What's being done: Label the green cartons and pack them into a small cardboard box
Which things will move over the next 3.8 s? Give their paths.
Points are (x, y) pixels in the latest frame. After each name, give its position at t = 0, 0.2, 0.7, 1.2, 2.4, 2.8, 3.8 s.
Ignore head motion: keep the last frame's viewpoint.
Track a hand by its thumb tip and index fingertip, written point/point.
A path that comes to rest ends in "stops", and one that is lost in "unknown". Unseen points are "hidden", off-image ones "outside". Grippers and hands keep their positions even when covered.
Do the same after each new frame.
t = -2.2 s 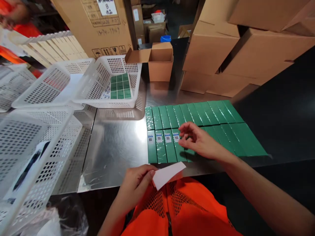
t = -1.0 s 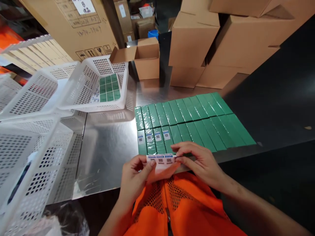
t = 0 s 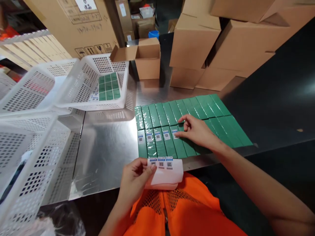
white label backing sheet: (165, 173) (166, 169) (169, 173) (171, 171) (177, 171) (175, 173) (189, 173)
QR code sticker: (169, 163) (171, 160) (185, 132) stops
QR code sticker: (161, 163) (163, 160) (165, 162) (166, 161) (192, 132) stops
QR code sticker: (153, 163) (155, 160) (157, 161) (159, 161) (163, 160) (170, 163) (201, 163)
left hand: (155, 164)/(154, 167) (158, 162)/(155, 165) (161, 163)/(158, 167) (163, 162)/(159, 165) (170, 163)/(163, 168) (174, 166)/(171, 168) (174, 161)/(169, 169)
right hand: (174, 135)/(178, 125) (173, 158)/(173, 155) (185, 131)/(187, 119) (183, 133)/(185, 123) (192, 129)/(196, 117) (177, 162)/(174, 161) (211, 170)/(208, 175)

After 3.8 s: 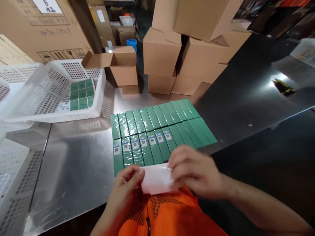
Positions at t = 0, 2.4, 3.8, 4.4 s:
white label backing sheet: (157, 179) (170, 178) (167, 177) (169, 174)
QR code sticker: (170, 167) (175, 133) stops
QR code sticker: hidden (180, 164) (184, 130) (183, 130)
left hand: (146, 169)/(144, 177) (164, 164)/(156, 169) (160, 164)/(154, 174) (162, 159)/(155, 170)
right hand: (173, 173)/(171, 179) (183, 161)/(180, 158) (183, 129)/(185, 119) (175, 156)/(174, 153)

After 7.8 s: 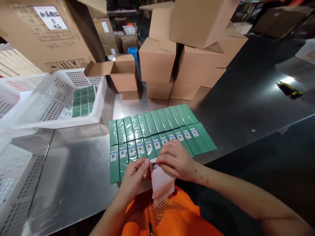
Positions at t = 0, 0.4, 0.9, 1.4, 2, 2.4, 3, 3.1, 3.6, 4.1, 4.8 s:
white label backing sheet: (161, 181) (168, 178) (168, 177) (158, 177) (109, 171) (96, 166) (86, 179) (87, 178) (90, 168) (93, 170) (93, 169)
QR code sticker: (154, 165) (201, 125) (202, 130) (198, 130) stops
QR code sticker: hidden hidden hidden hidden (123, 148) (105, 144) (112, 126) stops
QR code sticker: hidden hidden hidden hidden (115, 150) (100, 145) (100, 157) (101, 157) (99, 146) (122, 125) (121, 125)
QR code sticker: hidden hidden hidden hidden (109, 151) (96, 147) (96, 156) (97, 156) (95, 147) (99, 149) (99, 148)
QR code sticker: hidden hidden hidden hidden (97, 153) (84, 150) (88, 155) (89, 155) (84, 148) (89, 149) (89, 149)
left hand: (152, 160)/(150, 173) (154, 161)/(151, 174) (156, 162)/(154, 174) (139, 155)/(137, 165) (101, 156)/(103, 154) (86, 150)/(86, 159) (87, 157)/(82, 164) (88, 157)/(83, 164) (83, 150)/(84, 157) (89, 150)/(88, 158) (90, 150)/(86, 158)
right hand: (159, 162)/(156, 164) (199, 126)/(204, 124) (201, 128)/(204, 120) (174, 170)/(164, 147) (119, 154)/(112, 146) (105, 139)/(110, 137) (110, 127)/(116, 116) (111, 127)/(116, 116) (94, 146)/(101, 143) (116, 125)/(121, 111) (104, 139)/(109, 133)

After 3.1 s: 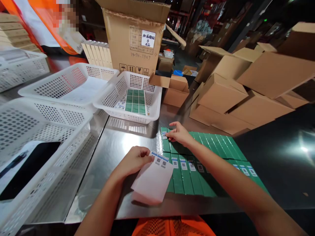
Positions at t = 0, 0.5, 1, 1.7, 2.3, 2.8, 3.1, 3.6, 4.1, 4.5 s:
white label backing sheet: (153, 179) (157, 169) (157, 173) (158, 172) (158, 175) (158, 175) (162, 174) (167, 173) (167, 176) (169, 166)
QR code sticker: (164, 162) (164, 150) (173, 136) stops
QR code sticker: (158, 159) (157, 150) (158, 153) (159, 152) (181, 135) (178, 136) stops
QR code sticker: (154, 155) (151, 147) (152, 150) (153, 149) (154, 151) (154, 150) (156, 151) (186, 130) (185, 138) (184, 138)
left hand: (155, 157)/(147, 162) (155, 149)/(149, 155) (156, 151)/(149, 157) (156, 151)/(149, 157) (157, 153)/(148, 159) (157, 153)/(149, 159) (161, 154)/(155, 158) (159, 150)/(153, 159) (160, 150)/(154, 160) (157, 145)/(151, 152)
right hand: (164, 134)/(169, 126) (163, 149)/(164, 148) (172, 135)/(174, 123) (165, 144)/(166, 140) (179, 133)/(182, 127) (178, 137)/(182, 127) (160, 150)/(160, 146) (184, 132)/(187, 129) (183, 137)/(188, 129) (183, 157)/(177, 147)

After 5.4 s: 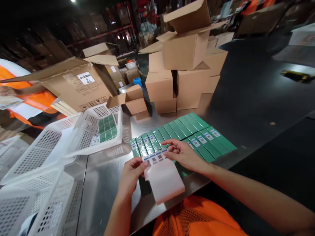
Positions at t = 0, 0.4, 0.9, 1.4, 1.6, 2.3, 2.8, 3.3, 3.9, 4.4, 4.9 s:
white label backing sheet: (163, 176) (156, 178) (154, 178) (153, 176) (154, 180) (153, 177) (153, 178) (153, 179) (154, 179) (153, 179) (156, 176)
QR code sticker: (166, 153) (160, 130) (159, 135) stops
QR code sticker: (160, 156) (156, 159) (155, 159) (153, 157) (155, 129) (163, 132) stops
QR code sticker: (154, 159) (151, 161) (151, 161) (148, 159) (149, 159) (149, 160) (149, 160) (152, 144) (170, 128) stops
left hand: (150, 162)/(146, 163) (144, 161)/(143, 169) (144, 161)/(143, 169) (141, 159)/(142, 167) (142, 160)/(141, 167) (143, 159)/(142, 167) (143, 159)/(142, 167) (143, 160)/(142, 168) (144, 160)/(142, 169) (143, 160)/(143, 168) (139, 155)/(144, 165)
right hand: (163, 155)/(161, 147) (158, 131)/(159, 127) (157, 135)/(157, 125) (150, 155)/(153, 153) (154, 132)/(157, 130) (162, 133)/(163, 121) (147, 157)/(147, 156) (150, 144)/(152, 145) (166, 128)/(167, 120) (165, 131)/(166, 121) (146, 160)/(144, 161)

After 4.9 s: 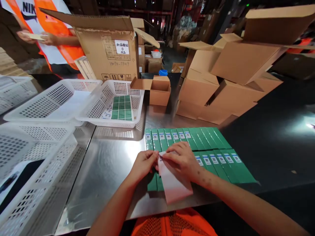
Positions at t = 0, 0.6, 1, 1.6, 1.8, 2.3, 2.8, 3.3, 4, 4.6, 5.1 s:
white label backing sheet: (174, 178) (175, 178) (176, 178) (184, 178) (178, 181) (180, 186) (183, 191) (175, 187) (180, 179) (178, 178) (179, 181)
QR code sticker: (162, 155) (195, 133) stops
QR code sticker: hidden hidden hidden (193, 164) (192, 171) (189, 166) (196, 171) (204, 134) stops
QR code sticker: hidden hidden hidden (184, 163) (182, 171) (180, 166) (181, 170) (176, 167) (180, 162) (213, 134) (207, 133)
left hand: (161, 150)/(159, 161) (161, 153)/(157, 164) (161, 154)/(158, 164) (165, 166)/(170, 162) (170, 172)/(165, 146) (167, 165)/(165, 158) (171, 165)/(166, 160) (165, 159)/(163, 157) (162, 155)/(166, 154) stops
right hand: (165, 157)/(162, 158) (193, 131)/(199, 125) (191, 133)/(197, 126) (185, 154)/(182, 149) (183, 160)/(186, 147) (187, 166)/(184, 159) (199, 175)/(194, 178) (200, 132)/(203, 124) (190, 140)/(191, 134) (212, 137)/(212, 137) (206, 132)/(208, 122)

